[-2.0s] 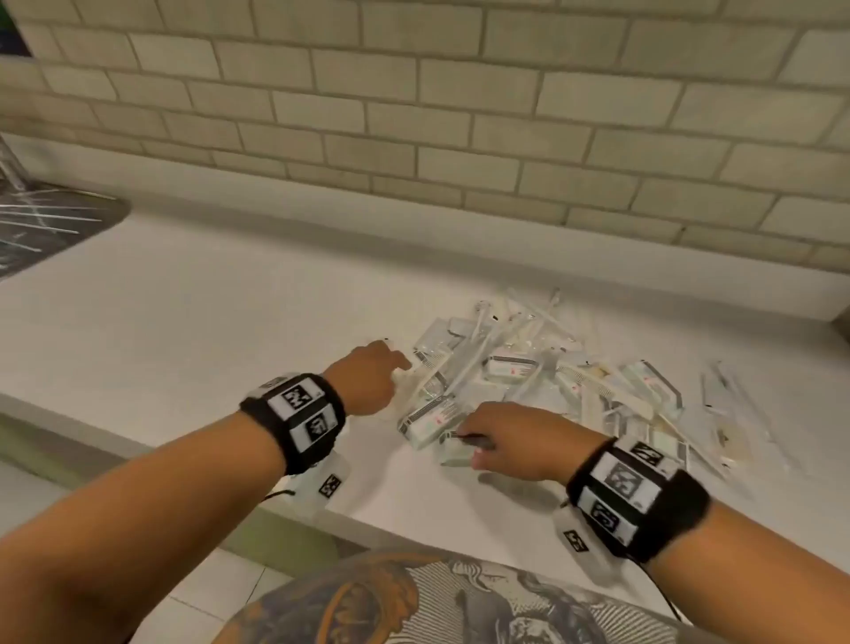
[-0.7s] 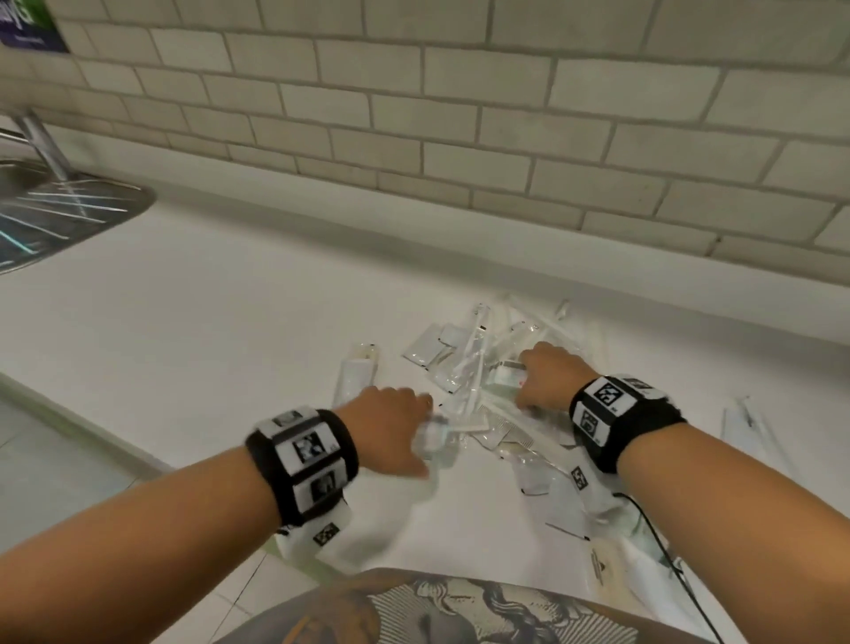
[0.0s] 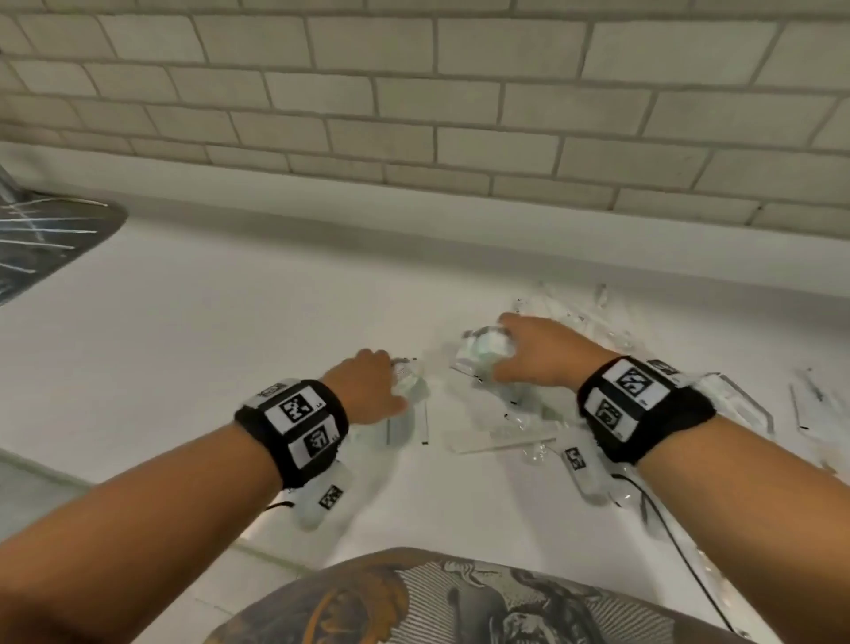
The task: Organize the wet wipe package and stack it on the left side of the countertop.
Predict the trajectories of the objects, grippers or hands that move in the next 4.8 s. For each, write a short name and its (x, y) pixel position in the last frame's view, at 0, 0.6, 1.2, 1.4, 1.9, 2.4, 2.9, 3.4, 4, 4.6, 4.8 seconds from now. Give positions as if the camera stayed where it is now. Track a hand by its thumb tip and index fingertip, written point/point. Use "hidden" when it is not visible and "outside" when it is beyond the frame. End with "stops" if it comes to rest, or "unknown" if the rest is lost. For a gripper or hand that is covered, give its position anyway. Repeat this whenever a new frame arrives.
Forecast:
teal and white wet wipe pack: (405, 374) (520, 404) (411, 360) (402, 357) (405, 353) (413, 365) (410, 381) (419, 383) (418, 382) (425, 383) (425, 384)
teal and white wet wipe pack: (409, 389) (515, 416) (409, 388) (401, 386) (441, 388) (459, 370) (417, 370) (423, 370) (422, 365) (429, 364) (430, 365)
teal and white wet wipe pack: (487, 344) (563, 369) (460, 361) (490, 351) (490, 351) (490, 351) (490, 351) (488, 350) (437, 346) (475, 370) (470, 363)
teal and white wet wipe pack: (478, 357) (551, 378) hidden hidden hidden hidden hidden hidden hidden hidden hidden
left hand: (408, 400)/(395, 362) (505, 434)/(507, 396) (414, 339)/(398, 350) (407, 332)/(405, 338) (388, 326)/(388, 340) (387, 387)/(408, 350) (399, 400)/(419, 325) (405, 387)/(408, 361) (411, 390)/(420, 335) (413, 390)/(418, 357) (414, 389)/(418, 358)
right hand: (486, 372)/(491, 339) (556, 402)/(566, 373) (447, 371)/(448, 346) (404, 422)/(405, 376) (462, 371)/(468, 382) (465, 374)/(466, 351) (417, 396)/(420, 356) (495, 374)/(503, 342) (429, 336)/(437, 336) (508, 354)/(503, 364) (463, 385)/(460, 354)

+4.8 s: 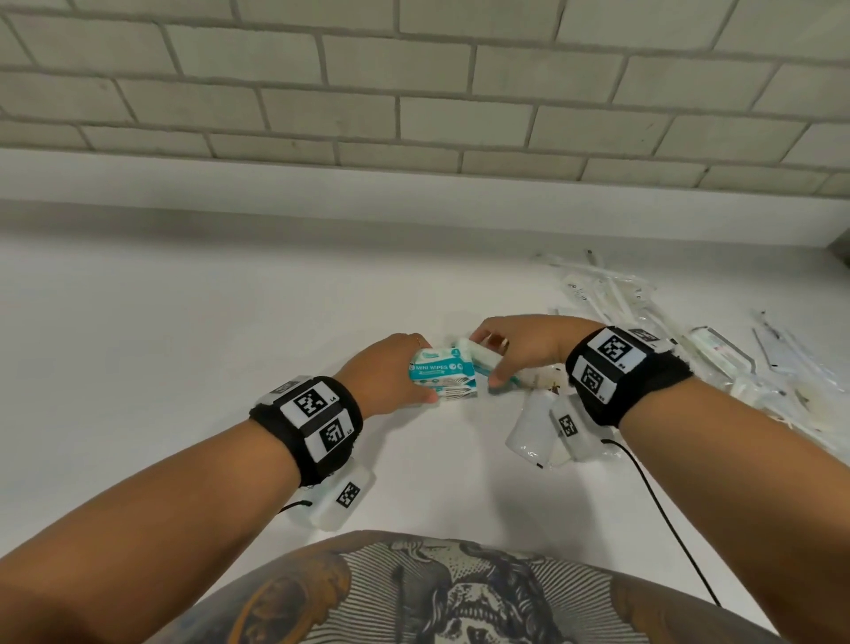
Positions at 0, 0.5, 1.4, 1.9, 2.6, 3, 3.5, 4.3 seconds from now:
teal and white wet wipe pack: (444, 388) (438, 392) (435, 338) (432, 343) (434, 340) (438, 339) (437, 339) (445, 374)
teal and white wet wipe pack: (441, 365) (436, 382) (436, 349) (432, 355) (436, 352) (440, 351) (438, 351) (446, 365)
teal and white wet wipe pack: (483, 356) (434, 364) (436, 359) (432, 367) (437, 364) (441, 363) (440, 364) (446, 355)
teal and white wet wipe pack: hidden (462, 327) (435, 377) (433, 388) (435, 383) (440, 382) (437, 385) (446, 338)
left hand: (437, 396)/(430, 360) (432, 402)/(415, 327) (434, 394)/(416, 315) (427, 412)/(384, 325) (436, 404)/(402, 335) (437, 403)/(404, 337) (431, 417)/(395, 323) (437, 334)/(422, 354)
right hand: (489, 382)/(473, 349) (470, 321)/(459, 314) (449, 401)/(448, 316) (446, 423)/(472, 331) (438, 405)/(459, 347) (446, 399)/(458, 349) (465, 404)/(463, 307) (459, 341)/(465, 358)

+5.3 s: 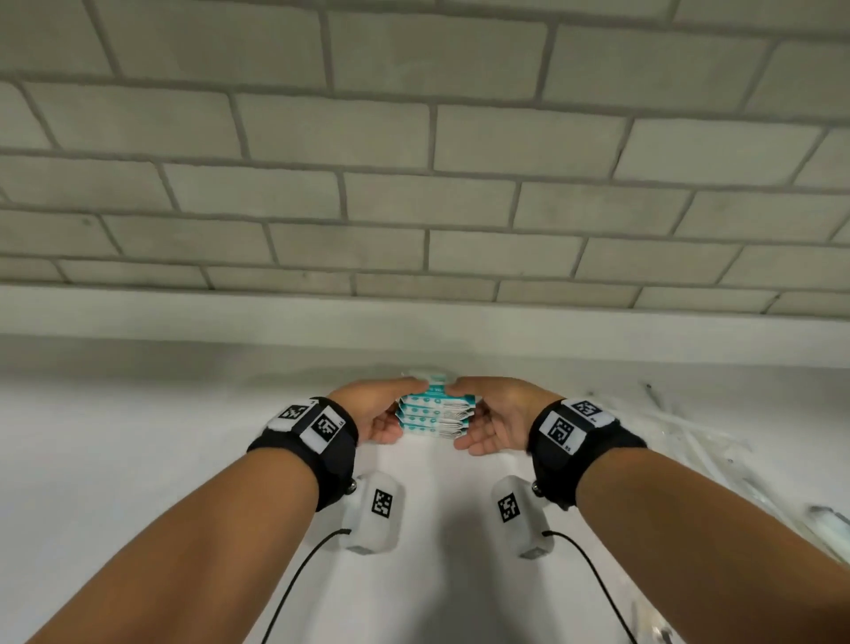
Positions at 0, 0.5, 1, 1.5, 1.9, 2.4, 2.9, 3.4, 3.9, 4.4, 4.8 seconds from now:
teal and white wet wipe pack: (434, 428) (423, 363) stops
teal and white wet wipe pack: (434, 418) (423, 356) stops
teal and white wet wipe pack: (436, 408) (424, 347) stops
teal and white wet wipe pack: (436, 390) (425, 333) stops
left hand: (427, 384)/(416, 408) (415, 322)/(408, 349) (388, 365)/(388, 355) (397, 360)/(393, 356) (397, 343)/(392, 321) (402, 344)/(398, 319) (538, 445)/(528, 403) outside (827, 617)/outside outside outside
right hand: (443, 392)/(451, 418) (428, 328)/(433, 347) (462, 379)/(447, 363) (436, 364)/(440, 355) (441, 345)/(454, 329) (444, 352)/(447, 327) (715, 490)/(697, 472) outside outside outside outside

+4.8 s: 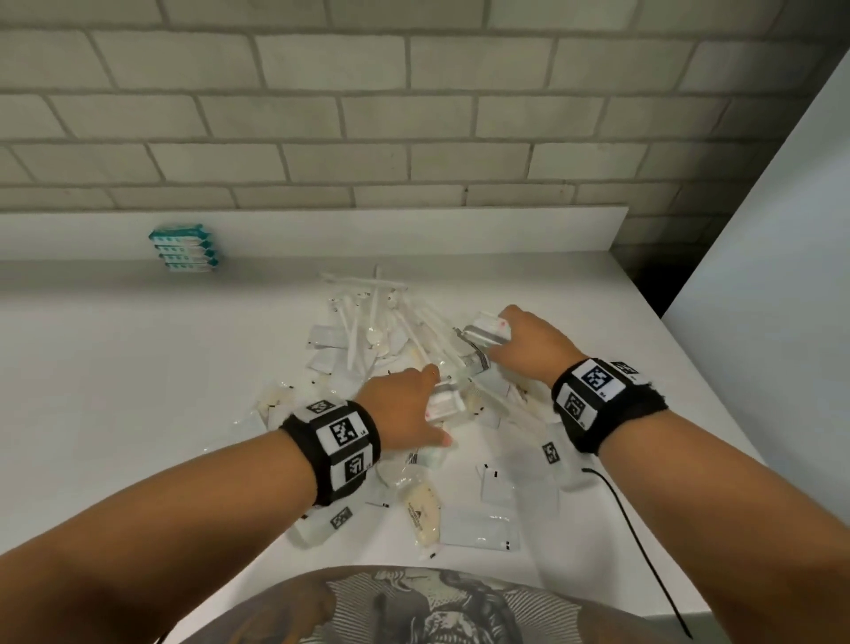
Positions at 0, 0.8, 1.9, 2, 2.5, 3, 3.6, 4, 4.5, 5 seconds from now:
teal and white wet wipe pack: (446, 400) (472, 393) (141, 398) (137, 395) (136, 392) (132, 393) (124, 406) (122, 415) (124, 421) (119, 423)
teal and white wet wipe pack: (444, 432) (474, 405) (120, 415) (95, 442) (95, 442) (95, 442) (95, 442) (99, 397) (116, 405) (110, 406)
teal and white wet wipe pack: (489, 329) (461, 339) (80, 395) (61, 407) outside outside outside outside (73, 390) (89, 401)
teal and white wet wipe pack: (478, 343) (461, 354) (211, 397) (210, 390) (203, 356) (195, 360) stops
left hand: (454, 433)/(439, 383) (469, 414)/(454, 372) (126, 424)/(128, 390) (122, 394)/(120, 395) (106, 398)/(119, 387) (101, 399)/(120, 386) (93, 411)/(117, 400) (100, 444)/(116, 401) (102, 435)/(107, 401) (99, 434)/(111, 397)
right hand: (489, 350)/(495, 329) (481, 359)/(475, 341) (201, 419)/(209, 380) (199, 422)/(205, 388) (174, 359)/(211, 329) (121, 415)/(141, 426) (107, 421)/(144, 415) (121, 410)/(128, 385) (184, 416)/(203, 374) (205, 369)/(212, 375)

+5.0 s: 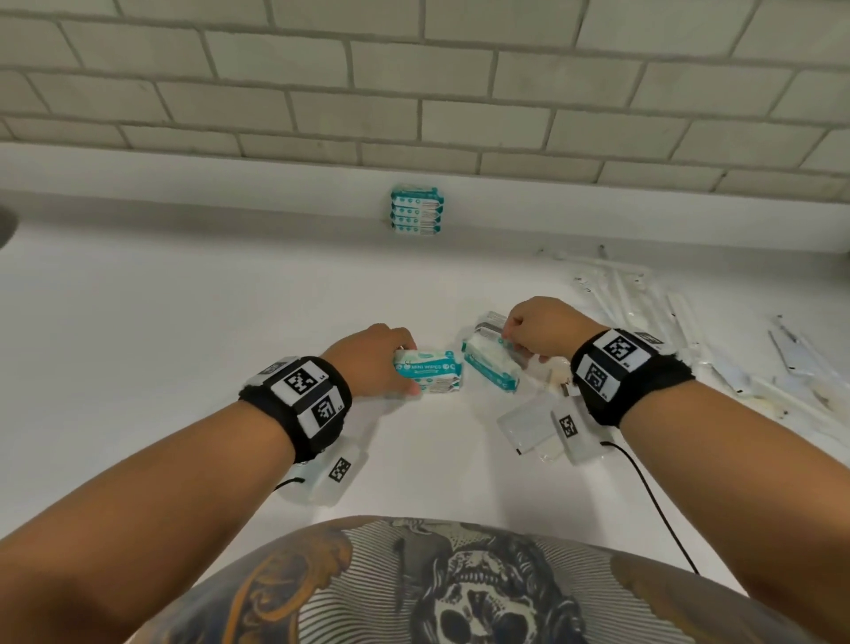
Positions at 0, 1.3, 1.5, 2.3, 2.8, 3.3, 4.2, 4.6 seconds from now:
teal and white wet wipe pack: (430, 381) (429, 386) (429, 387) (430, 386) (428, 386) (425, 388) (428, 334) (427, 332)
teal and white wet wipe pack: (428, 364) (427, 376) (427, 376) (428, 375) (427, 375) (424, 378) (428, 346) (427, 346)
teal and white wet wipe pack: (490, 361) (423, 357) (424, 356) (418, 361) (421, 362) (421, 368) (426, 359) (425, 359)
teal and white wet wipe pack: (497, 328) (502, 336) (499, 335) (433, 343) (421, 332) (424, 346) (430, 377) (428, 377)
left hand: (420, 390)/(413, 354) (415, 381)/(409, 354) (415, 381)/(409, 353) (414, 384)/(407, 353) (418, 394)/(412, 348) (421, 344)/(404, 357) (423, 398)/(397, 331) (417, 403)/(383, 311)
right hand: (506, 337)/(508, 344) (509, 354)/(507, 324) (505, 330)/(504, 331) (455, 332)/(409, 345) (437, 352)/(420, 306) (431, 340)/(446, 365) (434, 398)/(454, 334) (451, 399)/(463, 302)

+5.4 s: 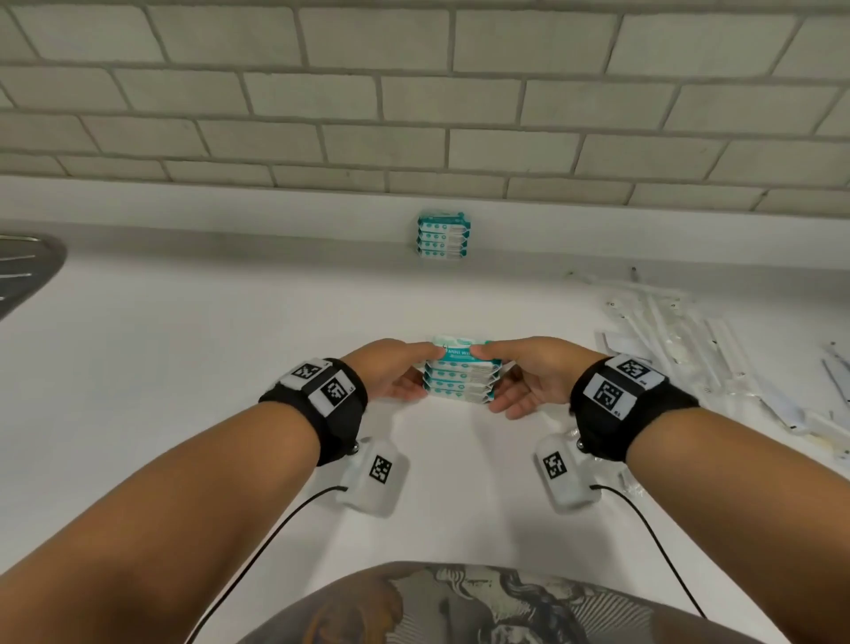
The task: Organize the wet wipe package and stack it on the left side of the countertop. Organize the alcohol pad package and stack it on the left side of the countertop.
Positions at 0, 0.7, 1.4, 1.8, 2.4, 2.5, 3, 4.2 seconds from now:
teal and white wet wipe pack: (461, 394) (440, 269) stops
teal and white wet wipe pack: (461, 384) (440, 259) stops
teal and white wet wipe pack: (462, 373) (440, 250) stops
teal and white wet wipe pack: (462, 353) (440, 237) stops
left hand: (442, 353)/(438, 368) (425, 230)/(427, 258) (423, 264)/(415, 256) (423, 263)/(415, 259) (425, 219)/(420, 205) (425, 223)/(421, 207) (451, 233)/(437, 215) (605, 416)/(565, 382)
right hand: (469, 353)/(480, 379) (447, 230)/(457, 260) (455, 268)/(460, 263) (451, 261)/(459, 262) (456, 223)/(463, 213) (455, 230)/(465, 215) (515, 275)/(511, 267) (712, 358)/(712, 362)

